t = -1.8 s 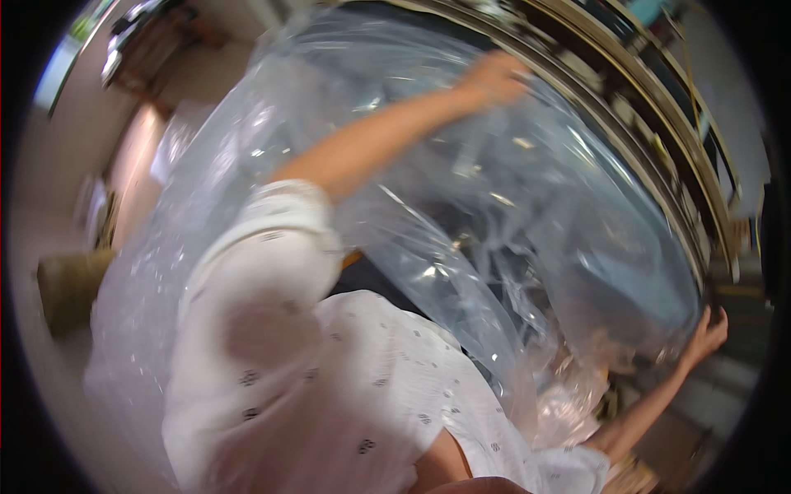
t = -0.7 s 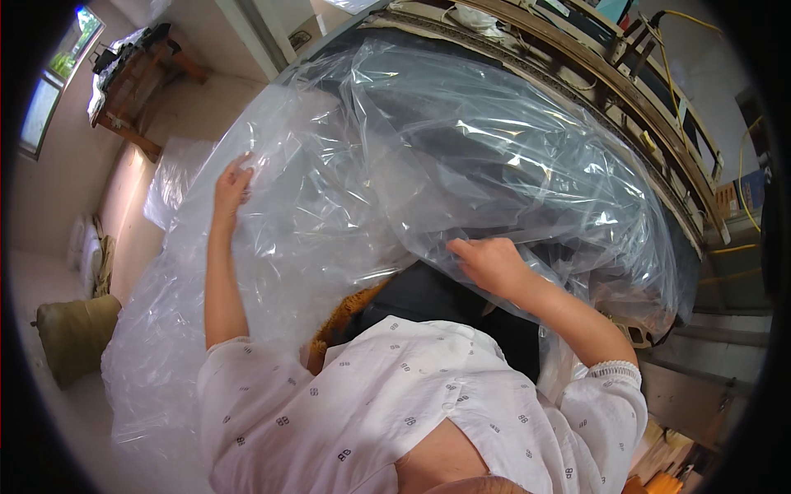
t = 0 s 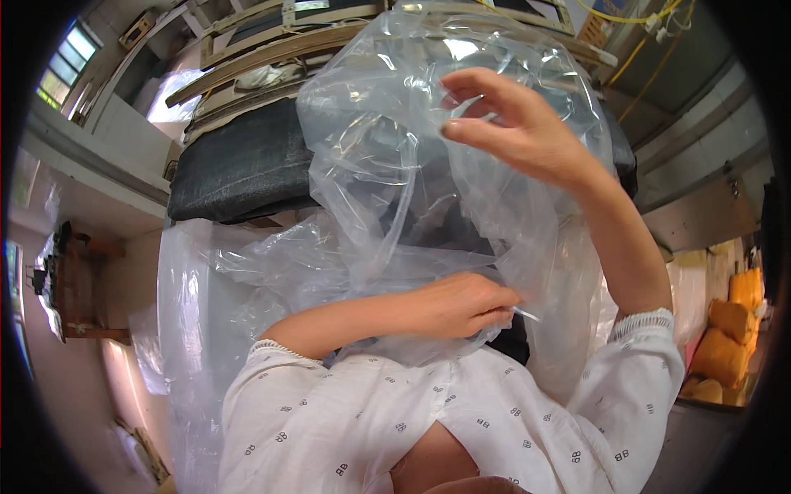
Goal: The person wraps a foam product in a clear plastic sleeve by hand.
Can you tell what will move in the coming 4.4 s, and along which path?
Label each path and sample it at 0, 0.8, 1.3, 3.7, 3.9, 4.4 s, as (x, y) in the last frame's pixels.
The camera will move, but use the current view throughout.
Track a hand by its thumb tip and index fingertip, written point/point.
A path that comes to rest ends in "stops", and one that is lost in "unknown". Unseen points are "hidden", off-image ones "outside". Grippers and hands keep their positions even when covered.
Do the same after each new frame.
large clear plastic sleeve: (433, 198) (434, 231) (337, 212) (383, 223) (383, 229) (382, 218)
left hand: (509, 320)/(520, 307) (402, 148)/(402, 132) (83, 236)/(85, 216) (165, 213)/(155, 217) (163, 193)/(153, 197) (177, 145)/(175, 150)
right hand: (462, 115)/(447, 95) (437, 171)/(418, 150) (457, 72)/(469, 66) (334, 283)/(329, 292) (281, 304)/(285, 311) (410, 261)/(405, 250)

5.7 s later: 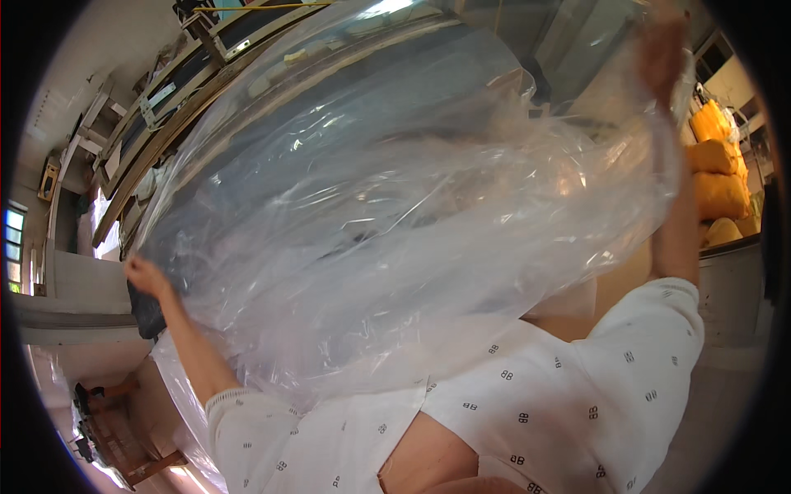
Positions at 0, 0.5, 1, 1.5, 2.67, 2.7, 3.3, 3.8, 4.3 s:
large clear plastic sleeve: (408, 210) (382, 224) (366, 221) (369, 238) (300, 234) (299, 233) (287, 236) (297, 230) (340, 232)
left hand: (134, 258)/(133, 259) (134, 311)/(133, 313) (122, 337)/(121, 338) (144, 412)/(143, 405) (132, 249)/(133, 249) (132, 248)/(132, 249) (124, 268)/(127, 264) (122, 272)/(123, 271) (144, 222)/(140, 213)
right hand: (636, 39)/(642, 24) (480, 77)/(495, 55) (442, 61)/(447, 61) (431, 61)/(433, 57) (467, 12)/(471, 12) (466, 12)/(472, 13) (476, 7)/(486, 13) (473, 28)/(479, 29) (386, 91)/(395, 94)

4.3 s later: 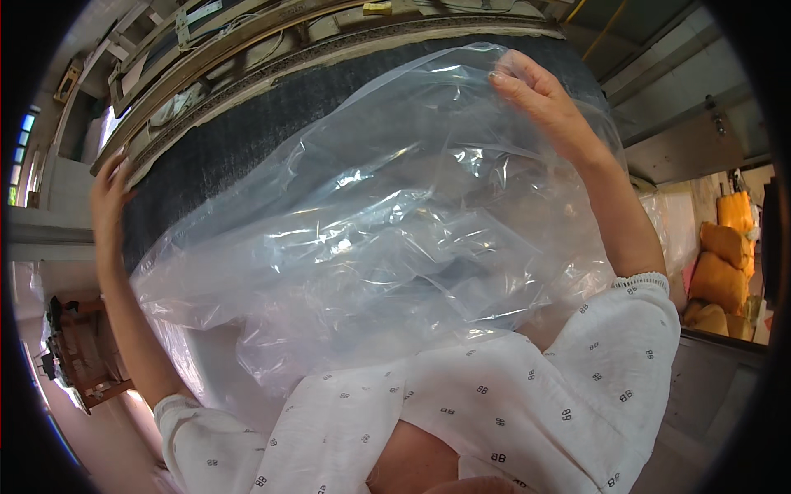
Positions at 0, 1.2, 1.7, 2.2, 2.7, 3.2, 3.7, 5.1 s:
large clear plastic sleeve: (389, 235) (441, 281) (487, 194) (413, 216) (327, 257) (406, 247) (430, 239) (416, 221)
left hand: (125, 164)/(123, 151) (91, 259)/(91, 257) (110, 256)/(110, 259) (115, 270)/(119, 268) (99, 236)/(105, 241) (132, 190)/(131, 188) (147, 181)/(147, 179) (103, 263)/(103, 263)
right hand: (500, 82)/(502, 89) (638, 305)/(642, 300) (701, 56)/(704, 54) (562, 62)/(563, 46) (470, 219)/(451, 216) (661, 155)/(646, 147) (761, 215)/(762, 203) (564, 78)/(565, 73)

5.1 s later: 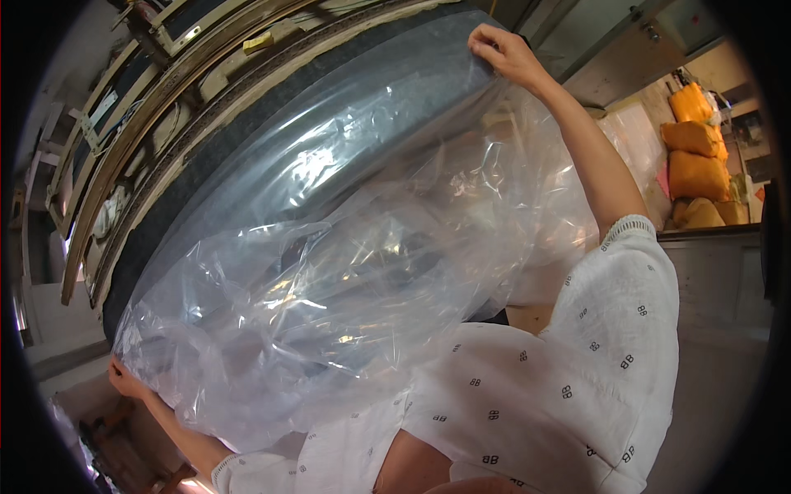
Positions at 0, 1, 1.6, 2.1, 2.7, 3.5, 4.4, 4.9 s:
large clear plastic sleeve: (365, 241) (303, 248) (299, 231) (298, 216) (296, 211) (371, 214) (368, 287) (401, 230)
left hand: (113, 357)/(113, 357) (95, 393)/(95, 384) (93, 304)/(94, 302) (93, 308)/(98, 309) (88, 315)/(90, 316) (366, 42)/(364, 52) (117, 399)/(115, 397) (115, 322)/(117, 325)
right hand: (474, 49)/(475, 42) outside outside outside outside (440, 23)/(441, 12) (550, 182)/(552, 180) outside

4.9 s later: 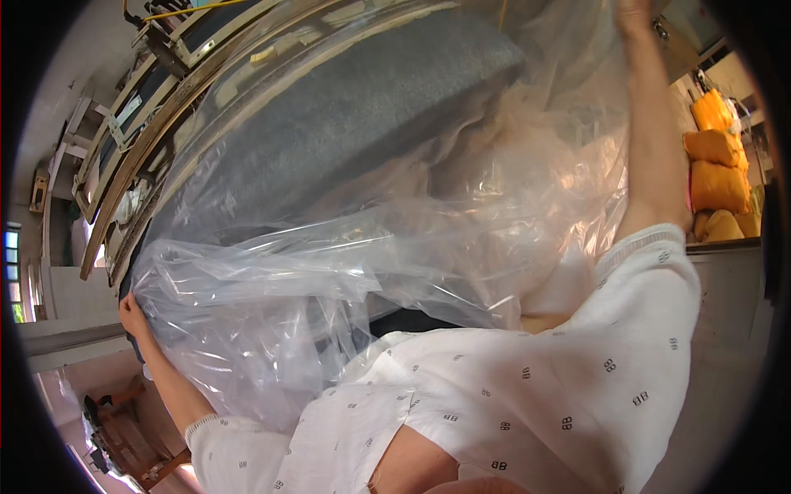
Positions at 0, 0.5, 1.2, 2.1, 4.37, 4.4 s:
large clear plastic sleeve: (383, 222) (356, 225) (309, 266) (296, 276) (296, 224) (295, 223)
left hand: (128, 295)/(129, 298) (138, 295)/(141, 291) (121, 289)/(122, 297) (142, 316)/(143, 314) (126, 230)/(126, 236) (126, 230)/(126, 238)
right hand: outside (509, 37)/(510, 22) (323, 296)/(319, 289) (476, 191)/(481, 176) (379, 17)/(387, 14) (379, 17)/(388, 12)

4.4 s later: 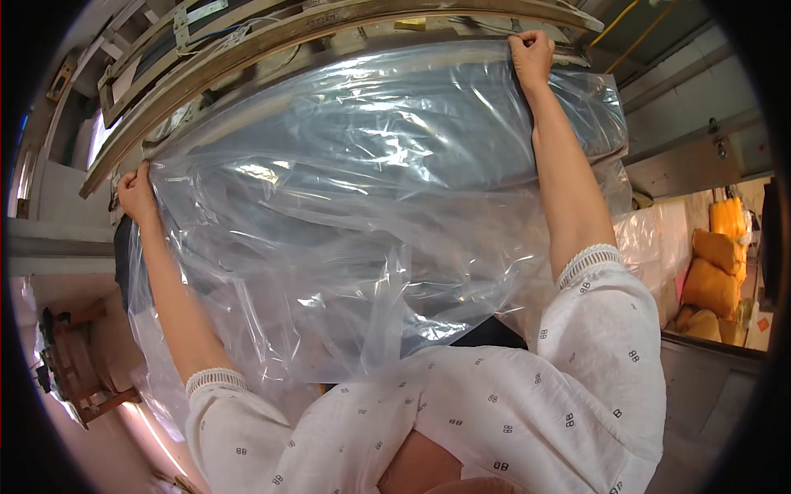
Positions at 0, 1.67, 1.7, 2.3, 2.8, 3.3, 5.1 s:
large clear plastic sleeve: (365, 216) (414, 291) (418, 289) (504, 253) (427, 221) (427, 210) (309, 277)
left hand: (144, 160)/(140, 169) (145, 326)/(136, 311) (157, 285)/(151, 266) (486, 130)/(488, 119) (118, 286)/(115, 285) (109, 248)/(107, 247) (113, 251)/(112, 254)
right hand: (510, 39)/(518, 38) (460, 186)/(448, 137) (463, 188)/(452, 138) (537, 209)/(509, 145) (568, 120)/(579, 106) (585, 73)/(595, 66) (319, 493)/(283, 326)

